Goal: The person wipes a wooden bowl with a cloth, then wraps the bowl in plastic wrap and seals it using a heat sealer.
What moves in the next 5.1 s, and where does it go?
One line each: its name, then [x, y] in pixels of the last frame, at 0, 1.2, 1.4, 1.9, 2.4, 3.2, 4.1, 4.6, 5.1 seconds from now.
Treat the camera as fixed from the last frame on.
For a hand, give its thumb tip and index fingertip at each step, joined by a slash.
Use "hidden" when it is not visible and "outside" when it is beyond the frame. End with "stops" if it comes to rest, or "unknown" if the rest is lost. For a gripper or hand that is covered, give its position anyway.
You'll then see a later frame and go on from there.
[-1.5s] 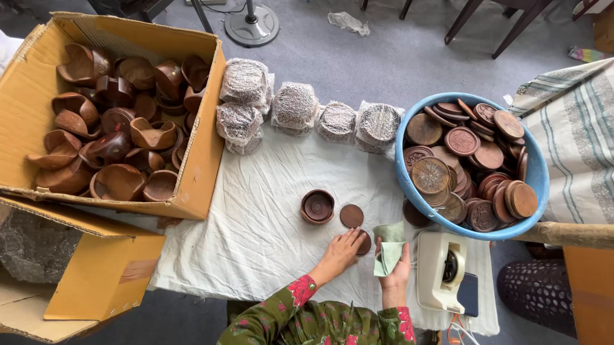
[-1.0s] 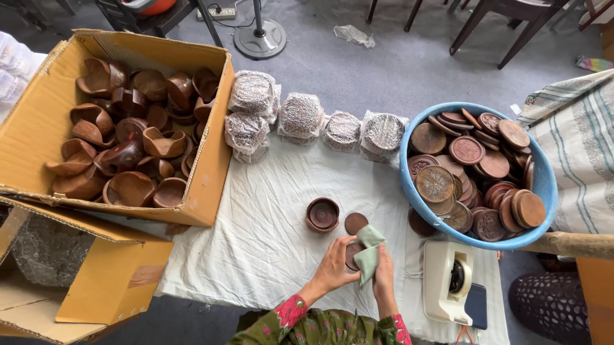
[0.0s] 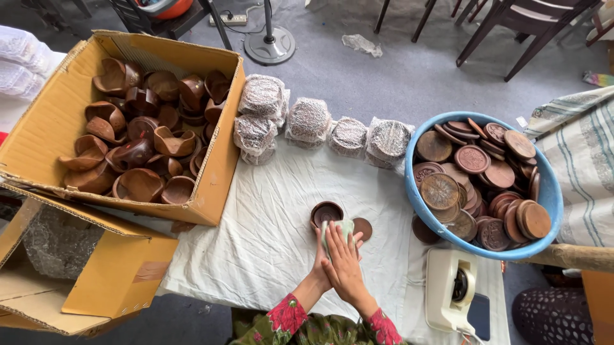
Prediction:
light green cloth: [340, 235] [331, 238] [343, 261] [337, 238] [341, 225] [343, 244] [358, 257] stops
round wooden coaster: hidden hidden hidden hidden hidden hidden [341, 259] [339, 242] [329, 214]
left hand: [317, 232]/[349, 225] [364, 264]/[345, 223] [358, 252]/[338, 216] [323, 227]/[347, 223] [336, 239]/[353, 233] [371, 285]/[358, 239] [339, 278]/[337, 239] [340, 261]/[329, 226] [331, 232]/[315, 204]
right hand: [322, 259]/[328, 229] [359, 241]/[343, 228] [347, 244]/[340, 235] [338, 246]/[341, 233] [348, 240]/[347, 216] [367, 241]/[351, 232] [354, 257]/[357, 246] [361, 252]/[362, 245] [364, 252]/[365, 245]

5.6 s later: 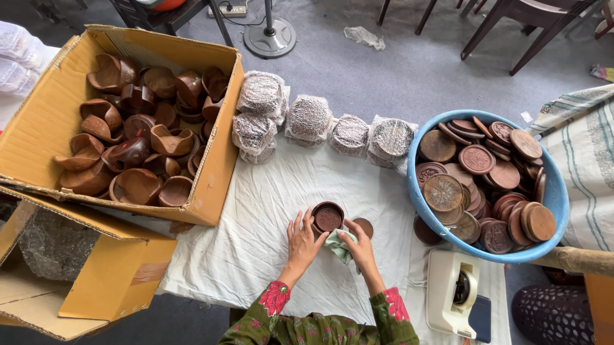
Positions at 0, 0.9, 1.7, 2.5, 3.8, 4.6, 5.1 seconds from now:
light green cloth: [339, 245] [376, 224] [353, 241] [334, 268] [336, 266] [327, 266] [355, 252]
round wooden coaster: [363, 228] [363, 228] hidden hidden hidden [330, 237] hidden
left hand: [328, 233]/[308, 208] [297, 234]/[289, 221] [317, 255]/[315, 243] [331, 251]/[348, 252] [332, 239]/[350, 239] [322, 223]/[342, 216] [377, 280]/[377, 247]
right hand: [341, 233]/[345, 219] [379, 223]/[384, 212] [348, 236]/[360, 217] [339, 250]/[338, 239] [345, 251]/[351, 231] [324, 262]/[332, 233] [375, 234]/[351, 218]

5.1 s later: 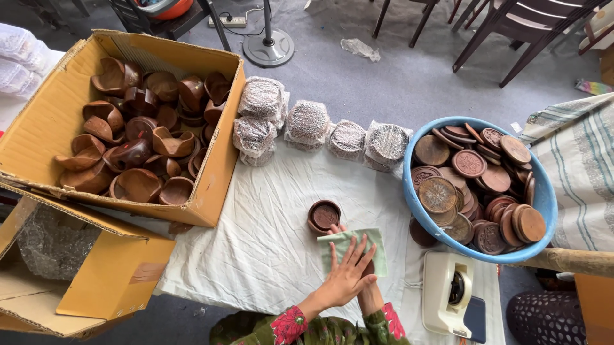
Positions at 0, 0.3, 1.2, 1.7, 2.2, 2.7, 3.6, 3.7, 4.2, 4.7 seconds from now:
light green cloth: [353, 251] [354, 257] [360, 260] [364, 262] [351, 267] [368, 263] [354, 268] stops
round wooden coaster: hidden hidden hidden hidden hidden hidden [344, 269] [343, 269] [330, 219] [327, 214]
left hand: [375, 278]/[375, 246] [373, 271]/[372, 240] [353, 257]/[350, 223] [371, 276]/[363, 231] [357, 250]/[350, 224] [372, 280]/[357, 237] [343, 281]/[350, 247] [342, 281]/[350, 247] [338, 228]/[320, 208] [329, 237]/[321, 214]
right hand: [373, 233]/[349, 218] [373, 244]/[341, 230] [362, 243]/[352, 240] [364, 250]/[350, 233] [357, 250]/[350, 247] [371, 254]/[352, 240] [353, 255]/[353, 248] [354, 255]/[353, 247] [372, 251]/[366, 245] [366, 252]/[361, 245]

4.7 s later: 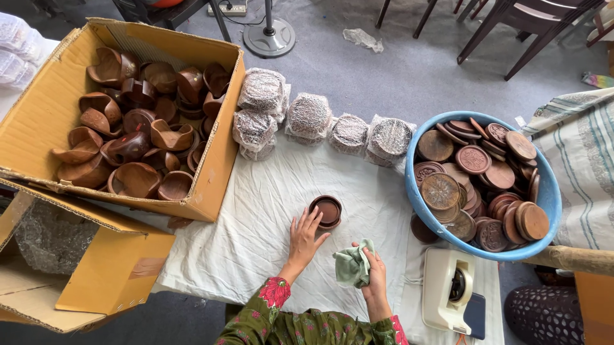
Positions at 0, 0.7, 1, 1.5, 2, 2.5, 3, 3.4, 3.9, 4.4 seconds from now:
light green cloth: [353, 265] [352, 263] [347, 254] [376, 243] stops
left hand: [329, 234]/[320, 211] [342, 261]/[338, 253] [335, 254]/[328, 235] [332, 230]/[321, 192] [339, 230]/[318, 195] [340, 234]/[328, 197] [339, 236]/[324, 202] [339, 228]/[313, 194] [341, 232]/[316, 196] [338, 227]/[323, 201]
right hand: [366, 249]/[361, 242] [376, 245]/[354, 239] [359, 256]/[367, 241] [383, 250]/[386, 244] stops

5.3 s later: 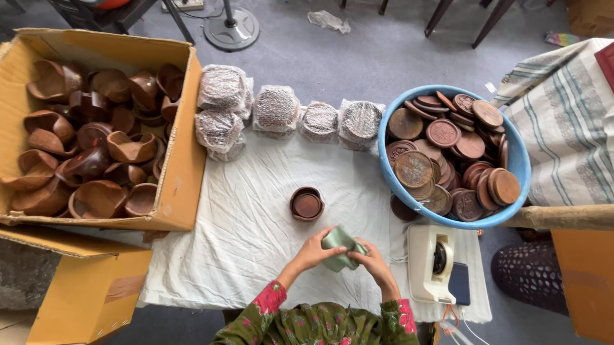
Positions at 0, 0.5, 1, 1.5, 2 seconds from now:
light green cloth: [341, 249] [330, 253] [330, 253] [334, 254] [367, 248]
left hand: [343, 250]/[337, 226] [330, 245]/[328, 244] [334, 251]/[331, 243] [335, 260]/[327, 230] [342, 264]/[335, 235]
right hand: [349, 254]/[346, 245] [352, 239]/[351, 227] [346, 239]/[345, 233] [344, 244]/[345, 235] [384, 258]/[380, 241]

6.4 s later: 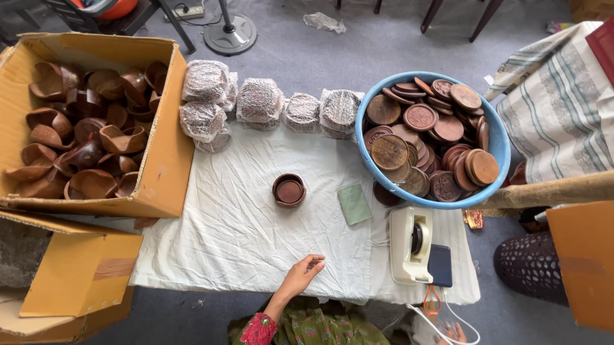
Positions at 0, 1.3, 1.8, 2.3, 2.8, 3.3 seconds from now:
clear plastic wrap: hidden [301, 243] [260, 251] [279, 252] [273, 250] [269, 247]
left hand: [322, 264]/[323, 258] [291, 240]/[295, 240] [258, 221]/[261, 223] [253, 224]/[263, 220] [247, 222]/[256, 213] [253, 226]/[258, 219]
right hand: [452, 325]/[460, 318] [308, 239]/[328, 204] [258, 260]/[266, 229] [314, 230]/[308, 235] [300, 235]/[302, 218] [293, 226]/[289, 218]

